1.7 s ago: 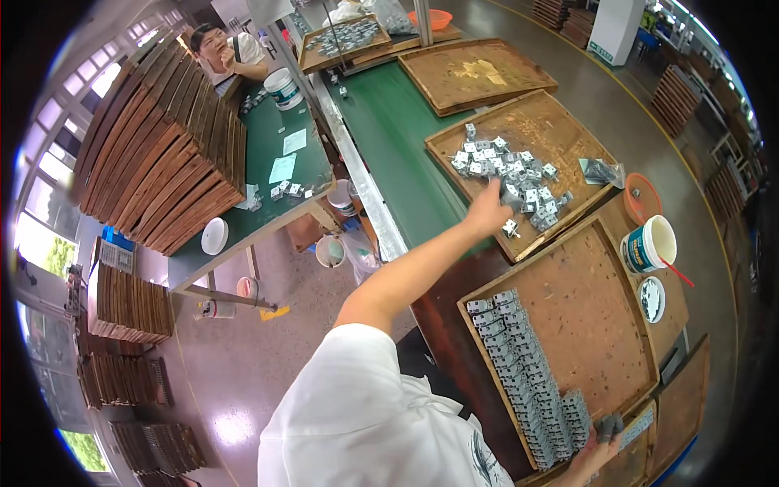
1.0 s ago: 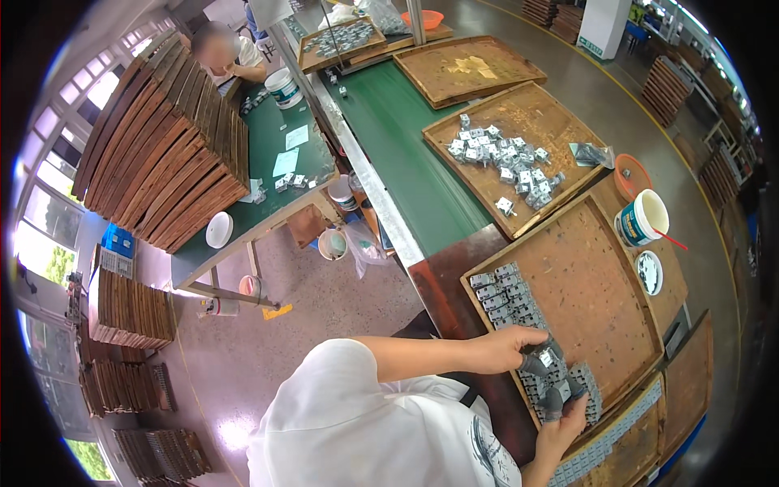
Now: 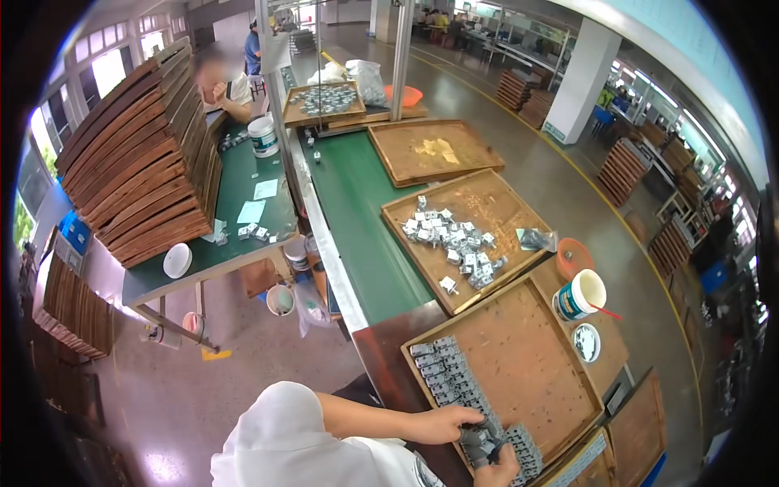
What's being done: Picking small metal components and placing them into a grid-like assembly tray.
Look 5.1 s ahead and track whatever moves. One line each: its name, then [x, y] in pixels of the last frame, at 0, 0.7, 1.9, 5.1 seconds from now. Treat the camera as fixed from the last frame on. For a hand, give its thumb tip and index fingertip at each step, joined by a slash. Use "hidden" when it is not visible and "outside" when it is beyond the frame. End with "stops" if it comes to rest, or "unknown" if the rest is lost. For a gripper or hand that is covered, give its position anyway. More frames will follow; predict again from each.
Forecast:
small metal component: [482, 437] [474, 441] [498, 458] [392, 385]
left hand: [472, 437]/[482, 430] [450, 441]/[473, 432] [473, 475]/[493, 461] [396, 403]/[410, 364]
right hand: [488, 449]/[494, 444] [473, 450]/[483, 449] [486, 464]/[483, 463] [622, 486]/[607, 486]

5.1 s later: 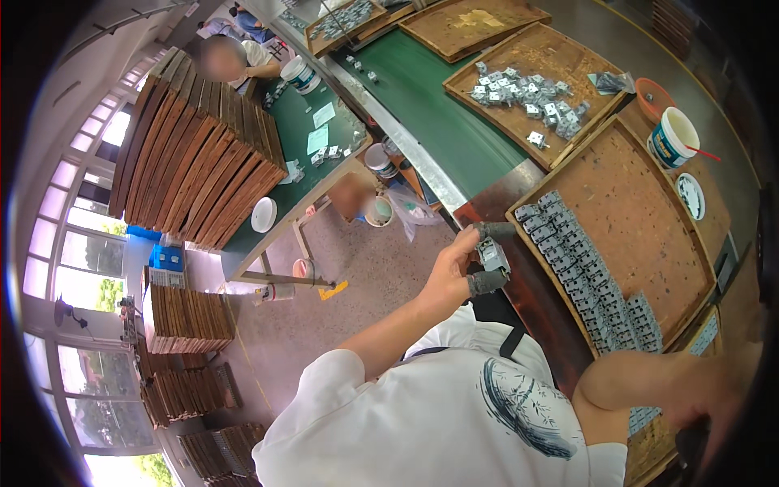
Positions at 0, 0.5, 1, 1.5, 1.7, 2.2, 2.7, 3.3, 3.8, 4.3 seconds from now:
small metal component: [492, 257] [608, 257] [623, 280] [631, 293] stops
small metal component: [537, 140] [537, 140] [537, 140] [537, 140] [536, 138] [542, 139] [586, 224] [580, 266] [592, 292] [605, 291]
grey plastic cover: hidden hidden hidden [670, 416] [680, 403] [666, 349] [610, 291] [595, 285] [602, 304] [610, 298]
left hand: [501, 278]/[508, 231] [599, 272]/[619, 246] [614, 278]/[622, 281] [598, 233]/[612, 217] [533, 141]/[525, 125] [537, 150]/[537, 134] [581, 223]/[595, 206] [574, 274]/[586, 251] [587, 295]/[595, 279] [589, 294]/[595, 277]
right hand: [729, 391]/[716, 390] [680, 441]/[661, 439] [662, 413]/[664, 408] [674, 409]/[672, 411] [684, 396]/[688, 393] [668, 336]/[674, 330] [604, 296]/[618, 280] [591, 298]/[607, 294] [597, 310]/[608, 312] [605, 306]/[614, 299]

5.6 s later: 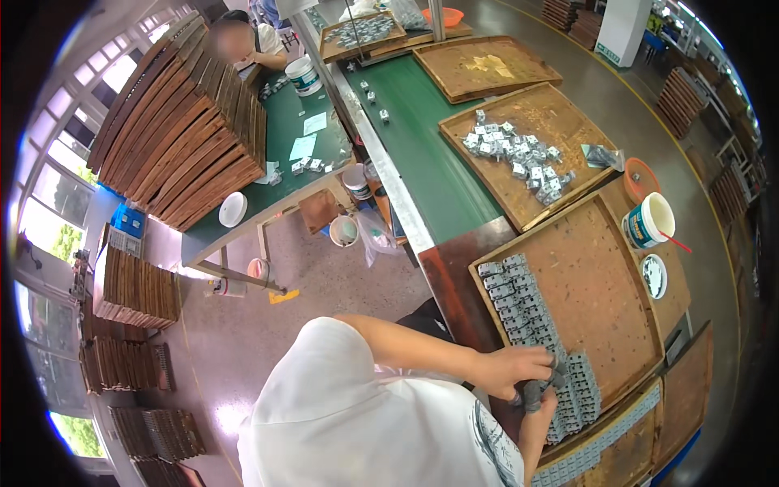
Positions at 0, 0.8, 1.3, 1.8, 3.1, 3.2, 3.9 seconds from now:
small metal component: [547, 375] [587, 312] [577, 349] stops
small metal component: hidden hidden hidden [545, 170] [553, 284] [556, 295] [560, 362]
grey plastic cover: hidden hidden [586, 471] hidden [571, 392] [569, 389] [552, 368]
left hand: [519, 397]/[539, 380] [571, 306]/[583, 310] [565, 350]/[581, 345] [537, 184]/[542, 178] [550, 294]/[559, 274] [550, 304]/[558, 285] [530, 362]/[555, 352]
right hand: [531, 382]/[528, 383] [582, 480]/[584, 473] [590, 466]/[590, 461] [602, 466]/[612, 461] [571, 389]/[578, 379] [569, 384]/[576, 376] [549, 380]/[562, 375]

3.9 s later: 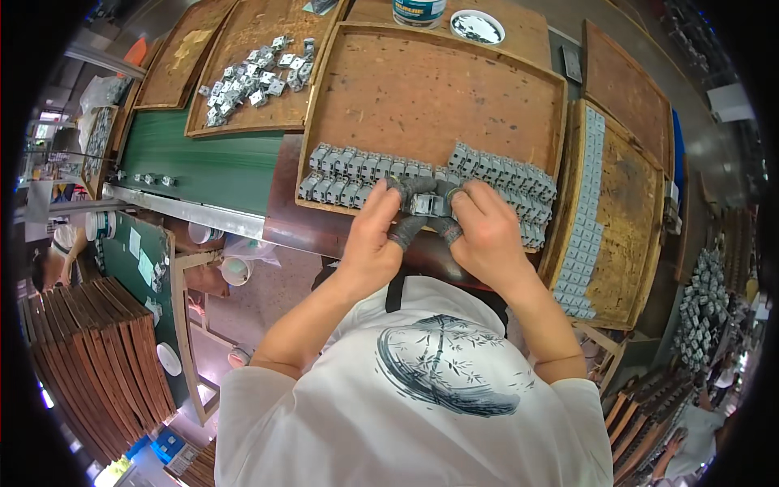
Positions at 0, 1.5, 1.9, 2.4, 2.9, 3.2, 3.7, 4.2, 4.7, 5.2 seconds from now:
small metal component: [422, 203] [447, 145] stops
small metal component: hidden hidden [260, 90] [273, 94] [400, 192] [421, 214] [430, 214] [447, 237] [423, 133] [429, 154]
grey plastic cover: hidden [601, 230] [623, 237] [583, 191] [453, 201] [449, 224] [441, 222] hidden hidden hidden
left hand: [413, 222]/[422, 191] [438, 155]/[454, 134] [281, 98]/[269, 96] [282, 102]/[271, 92] [393, 200]/[394, 170] [417, 230]/[423, 199] [422, 249]/[429, 200] [445, 258]/[461, 209] [426, 156]/[440, 136] [423, 165]/[443, 141]
right hand: [452, 216]/[455, 202] [598, 223]/[596, 221] [618, 224]/[621, 222] [574, 183]/[576, 172] [455, 205]/[458, 178] [454, 237]/[471, 223] [441, 235]/[453, 222] [445, 252]/[456, 241] [611, 247]/[610, 243] [606, 236]/[604, 238]

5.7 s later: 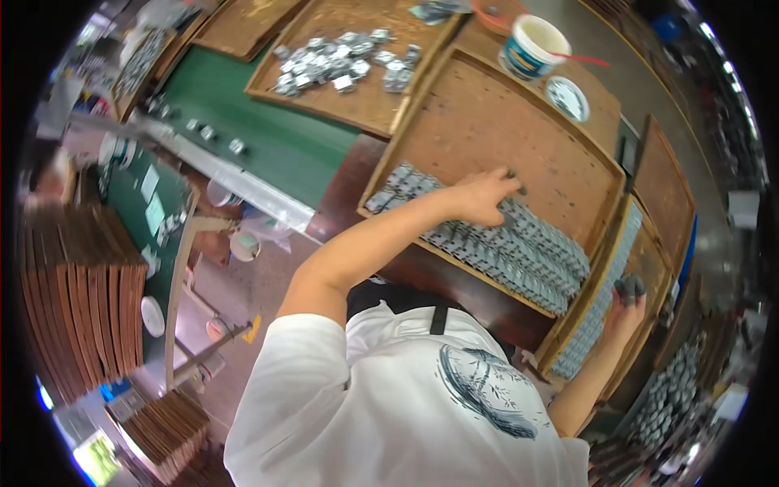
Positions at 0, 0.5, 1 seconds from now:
small metal component: [237, 146] [235, 145] [451, 227]
grey plastic cover: [628, 290] [597, 259] [502, 251]
left hand: [493, 208]/[510, 188] [243, 146]/[237, 140] [442, 235]/[445, 200]
right hand: [629, 286]/[634, 278] [592, 255]/[598, 240] [498, 265]/[513, 244]

